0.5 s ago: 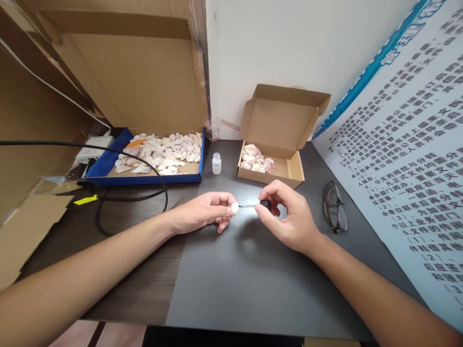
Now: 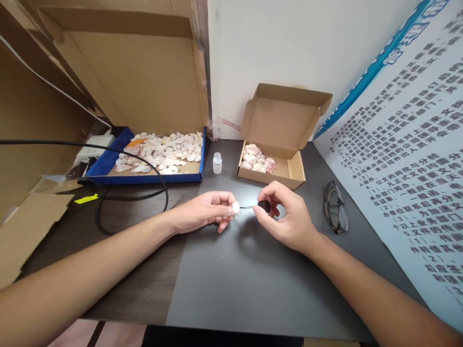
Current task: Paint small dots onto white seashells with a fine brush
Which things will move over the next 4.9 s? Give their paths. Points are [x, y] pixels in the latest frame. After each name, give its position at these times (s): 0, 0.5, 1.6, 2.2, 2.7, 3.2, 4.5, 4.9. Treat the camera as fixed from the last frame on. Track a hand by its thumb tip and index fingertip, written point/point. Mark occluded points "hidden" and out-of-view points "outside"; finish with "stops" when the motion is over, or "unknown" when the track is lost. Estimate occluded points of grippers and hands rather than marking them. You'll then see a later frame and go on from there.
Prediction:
right hand: [259, 208]/[265, 205] [259, 209]/[266, 207] [260, 207]/[269, 207] [261, 202]/[269, 202] [256, 206]/[269, 205] [260, 201]/[268, 197] stops

